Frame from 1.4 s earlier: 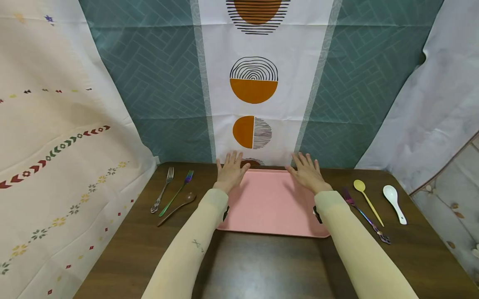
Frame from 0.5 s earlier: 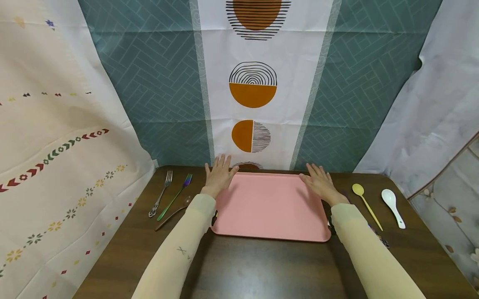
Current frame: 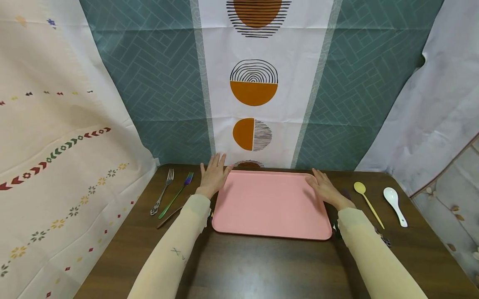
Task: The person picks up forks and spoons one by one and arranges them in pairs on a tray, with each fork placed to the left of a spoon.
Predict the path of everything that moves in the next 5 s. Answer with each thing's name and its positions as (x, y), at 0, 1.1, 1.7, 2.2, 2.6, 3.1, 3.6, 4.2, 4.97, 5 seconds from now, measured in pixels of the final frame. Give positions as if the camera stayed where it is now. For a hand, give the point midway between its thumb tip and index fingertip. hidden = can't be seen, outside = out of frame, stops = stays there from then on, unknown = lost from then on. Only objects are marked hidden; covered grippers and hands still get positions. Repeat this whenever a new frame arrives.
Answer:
left hand: (226, 160) (215, 167) (208, 170) (200, 173) (191, 177) (187, 181) (183, 187) (183, 189) stops
right hand: (308, 174) (313, 178) (314, 185) (317, 191) stops

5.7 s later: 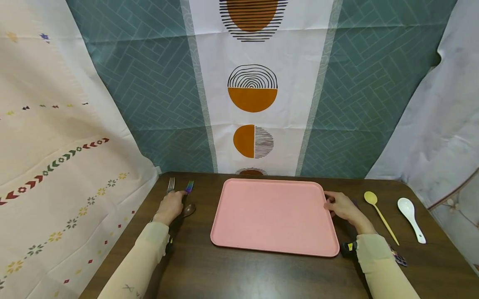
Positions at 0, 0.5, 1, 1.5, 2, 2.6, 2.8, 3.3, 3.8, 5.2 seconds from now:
iridescent rainbow fork: (179, 203) (181, 203) (182, 198) (190, 196) (198, 196) (210, 201) (214, 201) (220, 202) (224, 205) (227, 211)
left hand: (180, 198) (183, 198) (185, 192) (194, 189) (201, 188) (214, 190) (218, 191) (224, 193) (227, 196) (229, 202)

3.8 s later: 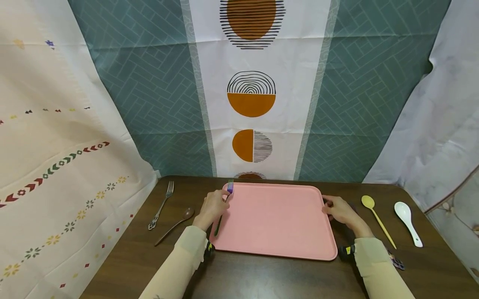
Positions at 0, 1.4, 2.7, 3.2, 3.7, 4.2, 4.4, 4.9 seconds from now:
left hand: (226, 199) (227, 205) (228, 206) (228, 205) (228, 205) (226, 204) (223, 203) (212, 203)

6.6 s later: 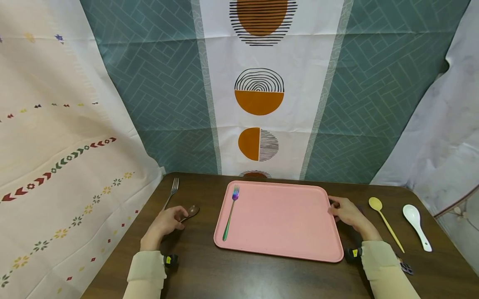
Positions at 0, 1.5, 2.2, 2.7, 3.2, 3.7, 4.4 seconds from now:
brown wooden spoon: (181, 222) (198, 217) (214, 211) (222, 209) (232, 210) (235, 214) (237, 217)
left hand: (183, 223) (199, 211) (215, 206) (222, 204) (232, 206) (238, 210) (239, 214)

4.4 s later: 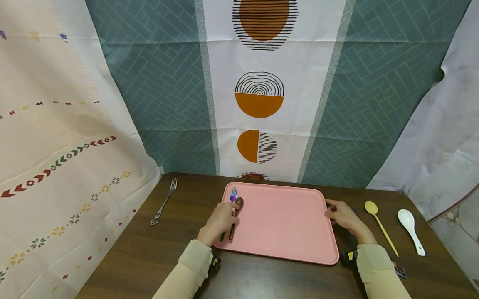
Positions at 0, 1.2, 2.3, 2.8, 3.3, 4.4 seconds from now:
left hand: (237, 215) (234, 212) (200, 201) (187, 195) (177, 190) (165, 194)

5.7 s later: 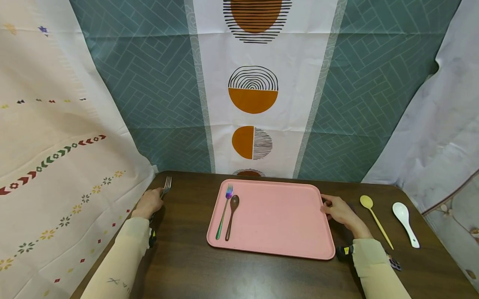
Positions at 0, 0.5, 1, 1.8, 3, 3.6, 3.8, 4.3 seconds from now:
ornate silver fork: (159, 200) (160, 200) (160, 200) (158, 202) (177, 198) (191, 195) (197, 194) (206, 198)
left hand: (159, 196) (159, 195) (157, 197) (157, 197) (176, 193) (191, 190) (196, 190) (206, 191)

